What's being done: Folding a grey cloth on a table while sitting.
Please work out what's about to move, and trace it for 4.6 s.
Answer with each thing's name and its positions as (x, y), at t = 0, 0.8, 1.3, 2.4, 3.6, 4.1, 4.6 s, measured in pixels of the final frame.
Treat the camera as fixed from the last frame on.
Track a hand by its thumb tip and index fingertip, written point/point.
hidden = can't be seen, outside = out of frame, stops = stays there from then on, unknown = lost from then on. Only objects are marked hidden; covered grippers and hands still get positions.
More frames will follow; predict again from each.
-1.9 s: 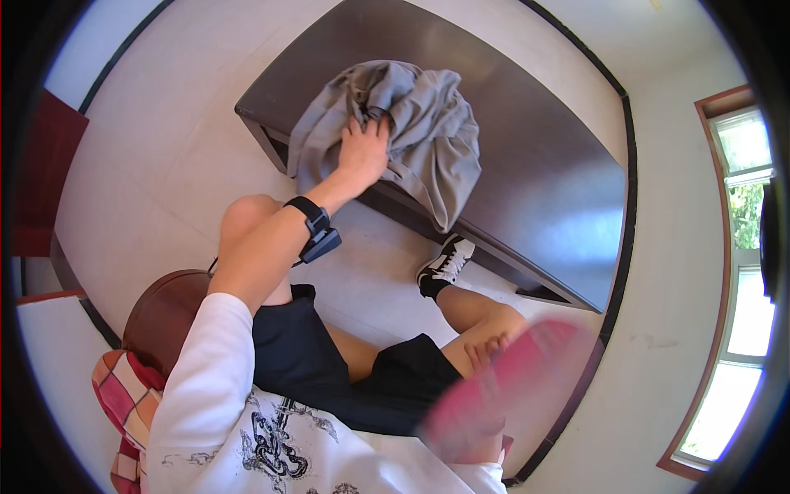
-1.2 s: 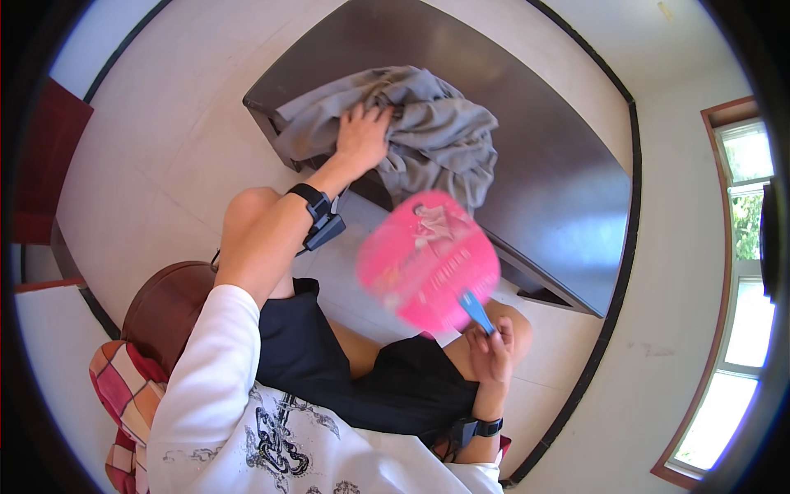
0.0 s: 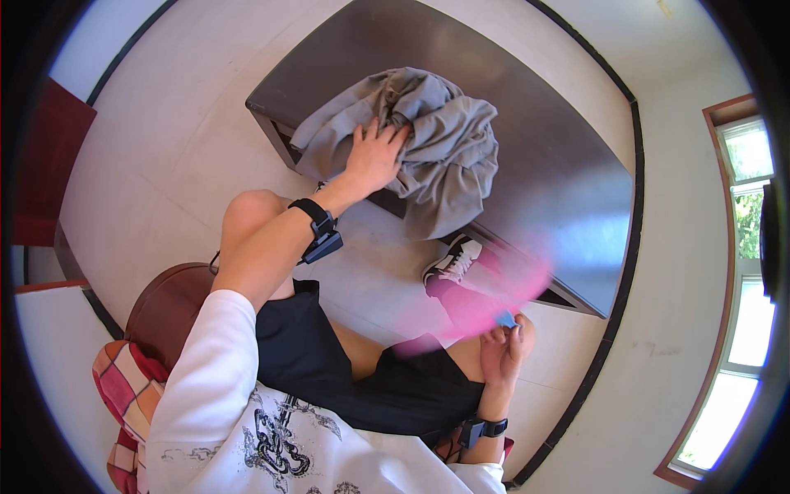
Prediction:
grey cloth: (413, 138) (425, 146) (425, 148) (416, 144) (416, 144) (435, 159) (441, 163)
pink hand fan with blue handle: (475, 300) (427, 358) (423, 257) (422, 290) (431, 277) (429, 285) (428, 353)
left hand: (396, 159)/(407, 124) (395, 160)/(411, 128) (395, 157)/(413, 135) (387, 154)/(405, 128) (391, 152)/(406, 122) (410, 161)/(425, 134) (417, 174)/(433, 145)
right hand: (520, 331)/(519, 318) (519, 335)/(515, 319) (506, 319)/(501, 307) (518, 317)/(508, 311) (520, 314)/(508, 312) (521, 320)/(513, 313) (527, 326)/(518, 318)

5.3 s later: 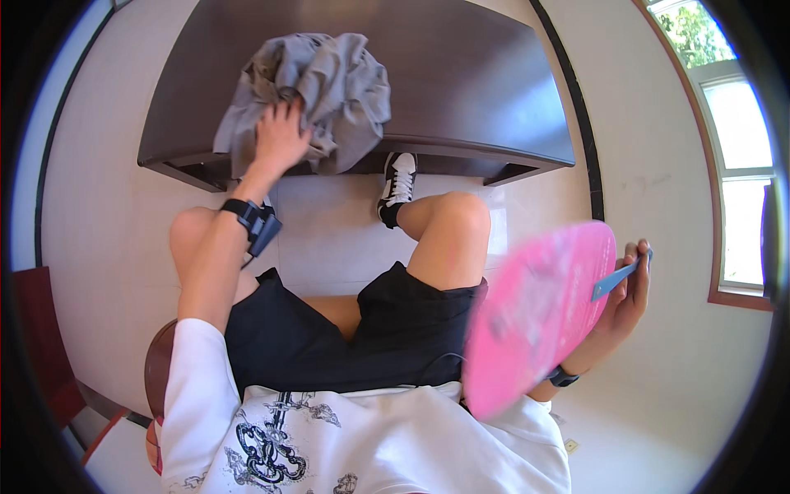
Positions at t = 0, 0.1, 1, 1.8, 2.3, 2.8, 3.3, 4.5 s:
grey cloth: (311, 99) (328, 101) (340, 111) (343, 112) (336, 109) (310, 99) (306, 94) (301, 102)
pink hand fan with blue handle: (538, 316) (527, 307) (600, 271) (552, 222) (556, 205) (522, 222) (618, 279) (516, 187)
left hand: (302, 128)/(292, 96) (318, 132)/(311, 98) (315, 139)/(316, 101) (314, 138)/(318, 102) (306, 139)/(312, 102) (276, 123)/(266, 89) (281, 121)/(269, 99) (277, 129)/(269, 102)
right hand: (651, 263)/(646, 247) (649, 258)/(644, 240) (642, 231)/(635, 215) (639, 217)/(640, 205) (656, 245)/(653, 233) (635, 246)/(631, 234) (618, 242)/(620, 227) (591, 233)/(592, 213)

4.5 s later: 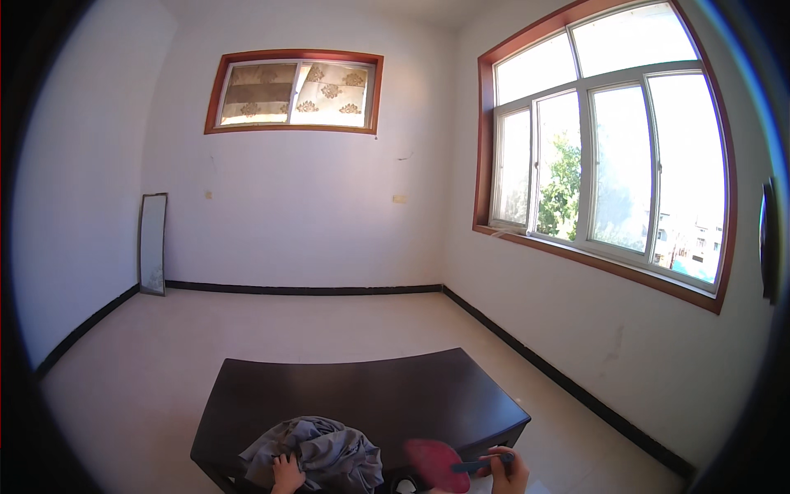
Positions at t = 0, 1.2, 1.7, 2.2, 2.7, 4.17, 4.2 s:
pink hand fan with blue handle: (438, 464) (532, 471) (561, 468) (559, 481) (581, 486) (387, 453) (376, 450)
left hand: (301, 469)/(292, 451) (302, 466)/(293, 452) (301, 470)/(291, 455) (300, 472)/(290, 457) (299, 473)/(290, 457) (338, 489)/(335, 467) (344, 491)/(341, 470)
right hand: (498, 458)/(494, 449) (514, 452)/(502, 448) (502, 455)/(492, 454) (507, 454)/(494, 452) (510, 454)/(502, 454) (459, 464)/(453, 468) (453, 465)/(448, 469)

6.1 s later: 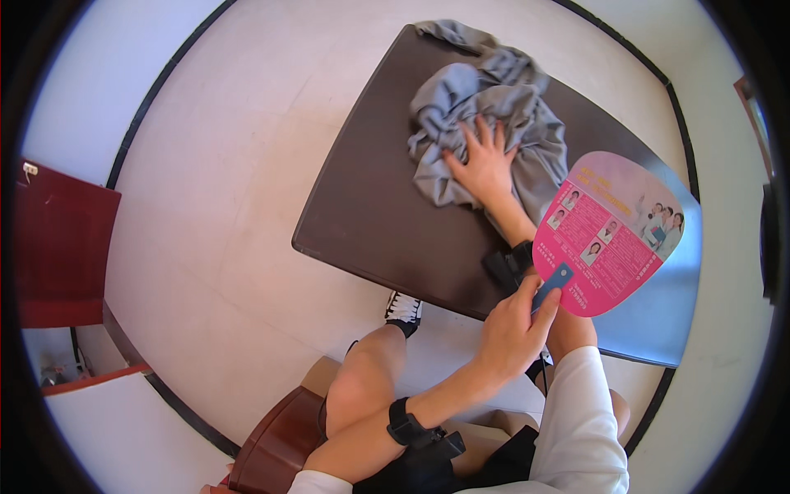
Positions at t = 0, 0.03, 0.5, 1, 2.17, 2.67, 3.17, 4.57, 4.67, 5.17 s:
grey cloth: (496, 121) (490, 121) (486, 178) (590, 209) (585, 305) (740, 190) (613, 286) (545, 479) (550, 470) (528, 474)
pink hand fan with blue handle: (605, 235) (607, 238) (598, 241) (551, 212) (454, 208) stops
left hand: (557, 292)/(549, 283) (560, 292)/(551, 282) (549, 291)/(540, 285) (529, 278)/(522, 276) (503, 307)/(516, 289) (199, 54)/(208, 25) (223, 200)/(244, 164) (539, 467)/(549, 445) (542, 460)/(548, 436) (517, 476)/(527, 434)
right hand: (450, 156)/(466, 125) (444, 164)/(457, 130) (557, 296)/(553, 267) (591, 217)/(615, 201) (619, 316)/(612, 305) (755, 280)/(751, 265) (736, 281)/(729, 279) (575, 467)/(576, 443) (564, 479)/(566, 454) (561, 470)/(568, 437)

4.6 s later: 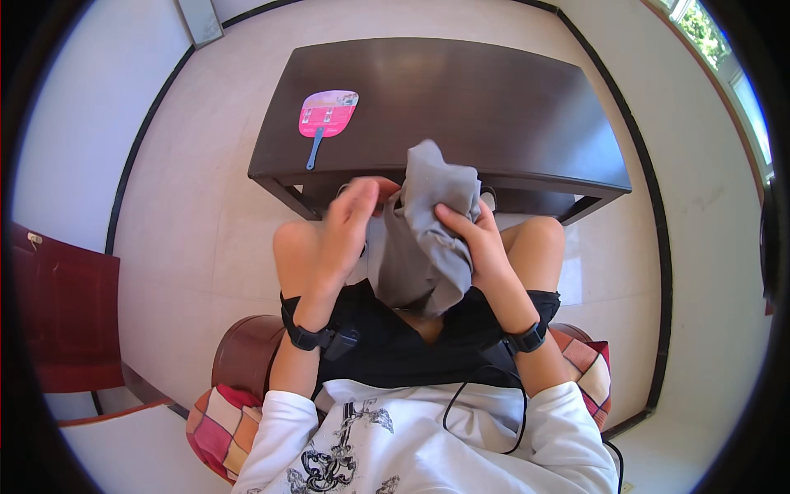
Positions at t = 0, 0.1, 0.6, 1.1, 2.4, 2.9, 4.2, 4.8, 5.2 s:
grey cloth: (426, 232) (426, 223) (399, 225) (431, 216) (407, 233) (426, 236) (432, 241) (433, 242) (417, 257)
left hand: (381, 193)/(388, 181) (393, 198)/(408, 194) (350, 189)/(353, 166) (379, 211)/(378, 188) (381, 213)/(382, 204) (365, 206)/(367, 205) (398, 234)/(396, 226) (387, 228)/(385, 211) (403, 233)/(403, 221)
right hand: (441, 205)/(435, 189) (431, 215)/(426, 197) (433, 217)/(436, 197) (515, 203)/(483, 175) (439, 234)/(448, 226) (496, 190)/(505, 193) (486, 204)/(480, 209) (470, 205)/(468, 200) (428, 231)/(431, 210)

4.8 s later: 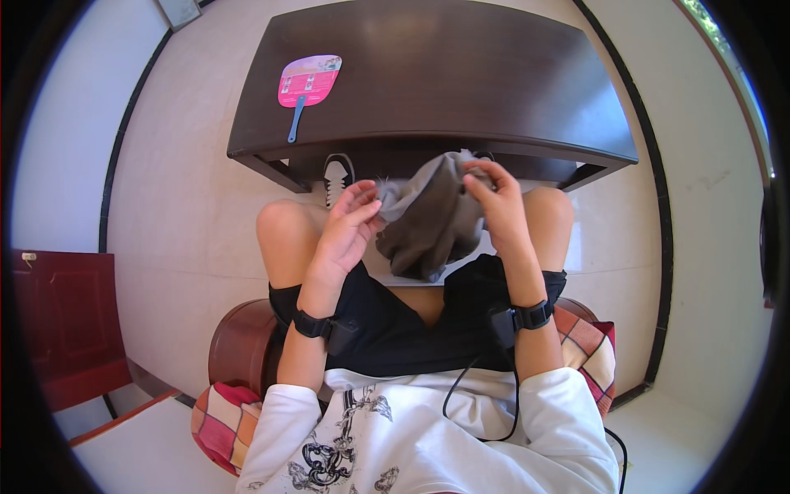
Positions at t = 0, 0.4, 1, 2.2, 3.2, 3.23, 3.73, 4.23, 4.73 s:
grey cloth: (430, 217) (413, 235) (406, 240) (405, 214) (416, 208) (416, 208) (408, 222) (406, 238) (406, 239)
left hand: (378, 204)/(375, 185) (396, 209)/(396, 196) (391, 204)/(390, 197) (300, 184)/(300, 178) (293, 178)/(286, 170) (289, 178)/(283, 168) (320, 180)/(316, 169) (395, 205)/(386, 191) (399, 211)/(390, 188)
right hand: (470, 176)/(467, 170) (424, 206)/(426, 183) (416, 215)/(417, 194) (487, 189)/(488, 182) (554, 160)/(552, 153) (558, 158)/(555, 151) (492, 181)/(495, 173) (411, 214)/(421, 184) (410, 218)/(424, 172)

